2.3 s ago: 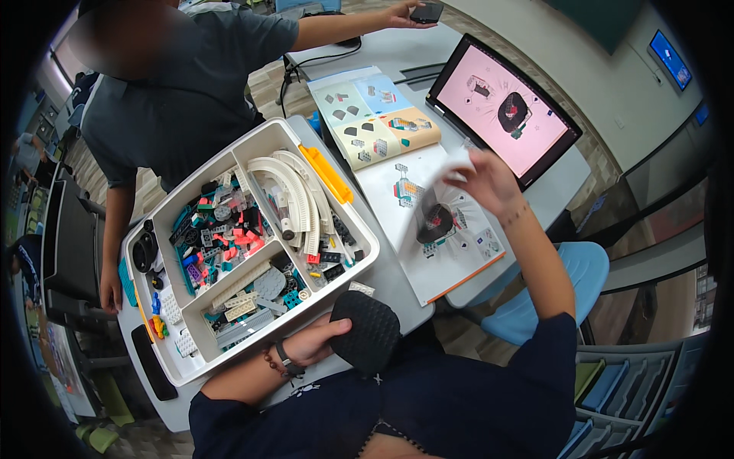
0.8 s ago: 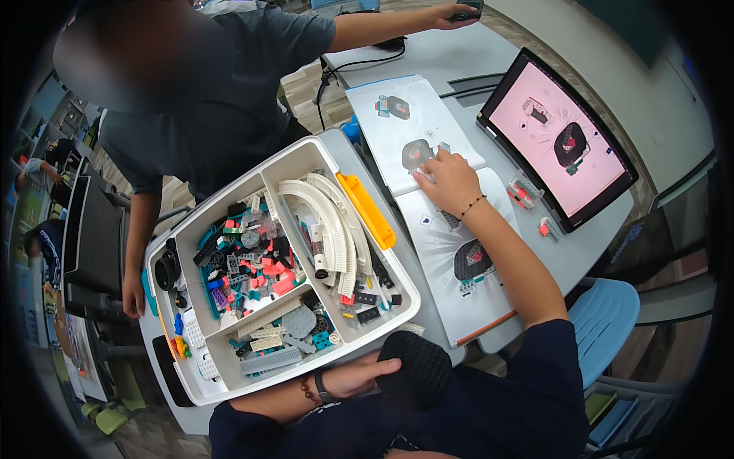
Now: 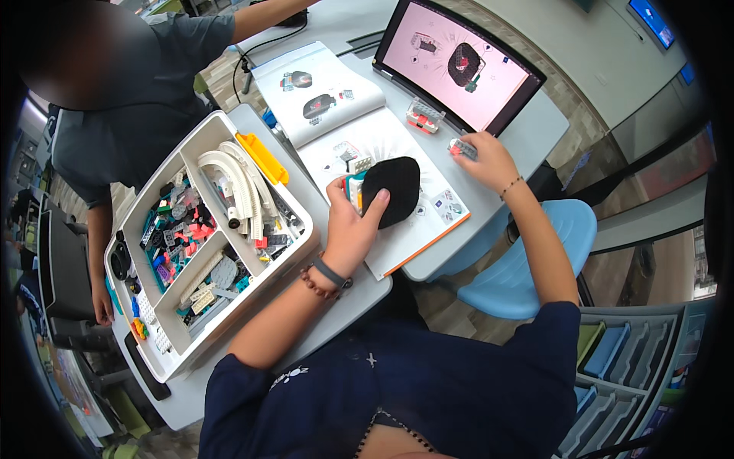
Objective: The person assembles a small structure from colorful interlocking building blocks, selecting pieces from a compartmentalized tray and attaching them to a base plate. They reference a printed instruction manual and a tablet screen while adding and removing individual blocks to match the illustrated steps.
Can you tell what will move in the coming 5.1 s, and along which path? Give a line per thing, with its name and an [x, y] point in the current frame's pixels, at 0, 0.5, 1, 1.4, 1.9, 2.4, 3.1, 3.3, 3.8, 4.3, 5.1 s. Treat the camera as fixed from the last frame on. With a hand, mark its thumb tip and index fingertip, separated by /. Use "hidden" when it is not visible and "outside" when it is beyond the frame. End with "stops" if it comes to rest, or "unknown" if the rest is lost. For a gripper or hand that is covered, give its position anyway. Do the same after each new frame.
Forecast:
block model with black rounded plate: [388, 190] [381, 182] [382, 178] [379, 179] stops
small gray, white and coral block piece: [462, 149] [455, 138] [406, 128] [395, 160] [395, 174] [389, 172] [388, 176] [388, 176] [388, 176] [388, 180] [387, 182]
left hand: [384, 192]/[356, 179] [375, 185]/[332, 158] [388, 213]/[347, 165] [388, 218]/[347, 168] [386, 222]/[345, 170] [385, 223]/[346, 172] [386, 224]/[346, 170] [384, 225]/[353, 170] [385, 225]/[377, 179] [383, 224]/[378, 186] [387, 219]/[379, 188]
right hand: [460, 155]/[464, 143] [450, 144]/[456, 131] [412, 145]/[408, 118] [406, 179]/[399, 155] [405, 196]/[395, 170] [400, 193]/[389, 170] [400, 199]/[387, 172] [400, 198]/[387, 171] [396, 193]/[389, 172] [391, 180]/[392, 175] [392, 182]/[396, 178]

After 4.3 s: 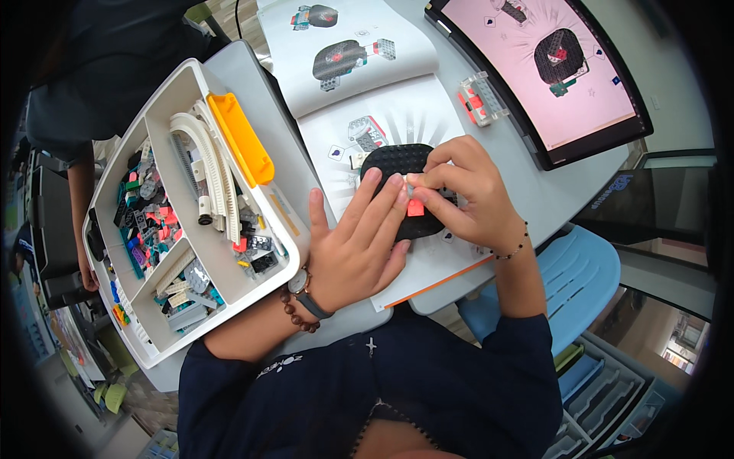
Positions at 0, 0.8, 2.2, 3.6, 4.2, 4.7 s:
block model with black rounded plate: [401, 187] [399, 185] [417, 183] [429, 187] stops
small gray, white and coral block piece: [416, 197] [414, 196] [427, 187] [451, 180] stops
left hand: [396, 242]/[400, 195] [402, 238]/[400, 196] [397, 222]/[362, 157] [239, 338]/[246, 342] stops
right hand: [420, 193]/[423, 186] [420, 192]/[428, 188] [441, 152]/[444, 152] [604, 347]/[602, 335] [605, 345]/[603, 333] [611, 330]/[608, 318]

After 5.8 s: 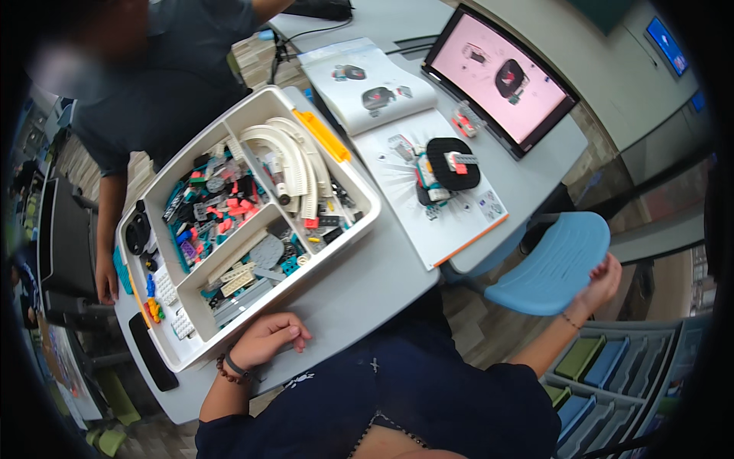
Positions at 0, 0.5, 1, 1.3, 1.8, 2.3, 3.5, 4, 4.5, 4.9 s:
block model with black rounded plate: [448, 169] [448, 167] [453, 172] [451, 166] [463, 192] [453, 224] [416, 258] [429, 243] [452, 181] [447, 181]
small gray, white and coral block piece: [460, 162] [456, 160] [464, 174] [461, 165] [472, 192] [461, 224] [421, 262] [432, 248] [460, 181] [452, 182]
left hand: [299, 329]/[309, 337] [422, 230]/[407, 193] [441, 174]/[409, 146] [439, 176]/[412, 153] [453, 211]/[442, 177] [441, 247]/[434, 215] [405, 270]/[400, 241] [416, 253]/[416, 226] [437, 187]/[432, 166] [431, 192]/[427, 163]
right hand: [611, 259]/[606, 253] [460, 152]/[456, 156] [458, 173]/[458, 145] [464, 173]/[459, 145] [475, 198]/[474, 168] [478, 213]/[465, 177] [392, 136]/[391, 106] [393, 136]/[389, 106] [471, 115]/[474, 103] [465, 124]/[474, 121]

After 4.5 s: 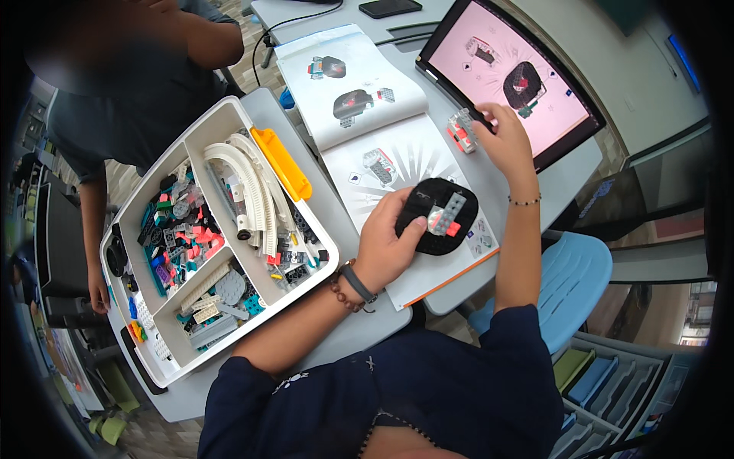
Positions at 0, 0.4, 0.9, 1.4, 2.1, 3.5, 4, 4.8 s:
block model with black rounded plate: [437, 216] [430, 218] [422, 238] [410, 248] stops
small gray, white and coral block piece: [446, 217] [436, 220] [424, 253] [397, 260] stops
clear, white and coral block assembly: [463, 131] [466, 131] [468, 127] [460, 127] [451, 112] [422, 120] [425, 99] [419, 114]
left hand: [419, 220]/[417, 193] [411, 227]/[409, 192] [411, 240]/[406, 200] [383, 291]/[380, 233] [362, 142]/[370, 115] [420, 130]/[416, 130] [419, 79]/[419, 105] [408, 93]/[416, 110]
right hand: [471, 127]/[477, 111] [464, 134]/[476, 129] [471, 125]/[472, 127] [463, 129]/[465, 122] [450, 118]/[459, 108] [432, 123]/[430, 120] [427, 74]/[429, 96] [423, 84]/[419, 106]

